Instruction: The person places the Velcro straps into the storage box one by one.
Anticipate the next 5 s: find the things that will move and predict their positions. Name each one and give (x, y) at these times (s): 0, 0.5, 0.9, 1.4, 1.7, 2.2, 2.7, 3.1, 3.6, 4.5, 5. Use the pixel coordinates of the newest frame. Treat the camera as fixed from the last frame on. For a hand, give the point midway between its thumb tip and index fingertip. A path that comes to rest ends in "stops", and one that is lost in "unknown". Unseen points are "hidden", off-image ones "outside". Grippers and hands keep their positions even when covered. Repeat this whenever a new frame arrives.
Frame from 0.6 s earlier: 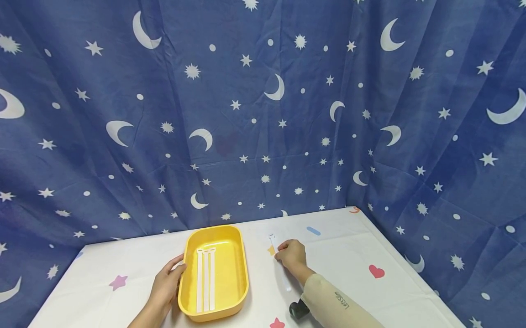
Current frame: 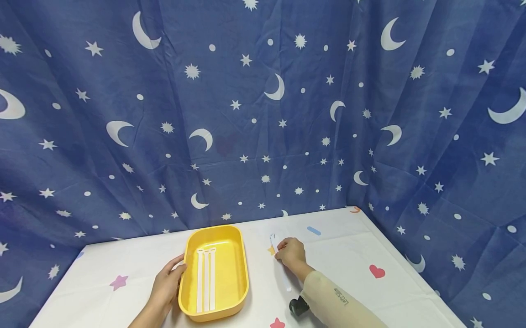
white Velcro strap: (279, 263) (279, 263) (279, 263) (278, 263) (277, 266) (276, 266) (273, 266) (268, 265) (259, 262) (239, 265) (232, 264)
right hand: (277, 254) (277, 254) (277, 253) (276, 254) (275, 256) (272, 254) (268, 253) (264, 251) (255, 249) (236, 250) (231, 251)

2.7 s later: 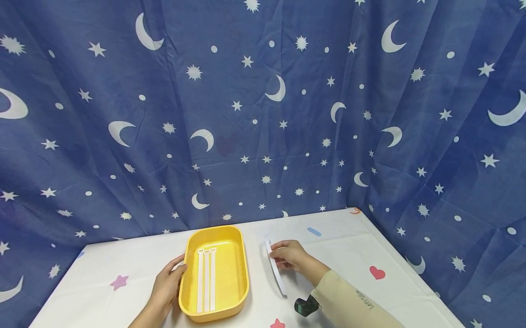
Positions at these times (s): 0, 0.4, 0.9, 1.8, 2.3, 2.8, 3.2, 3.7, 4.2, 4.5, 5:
white Velcro strap: (274, 266) (268, 265) (260, 262) (240, 264) (233, 264) (227, 267) (223, 269) (216, 273) stops
right hand: (268, 253) (264, 251) (256, 249) (237, 250) (232, 251) (226, 255) (222, 258) (216, 266) (215, 265) (214, 268) (217, 270)

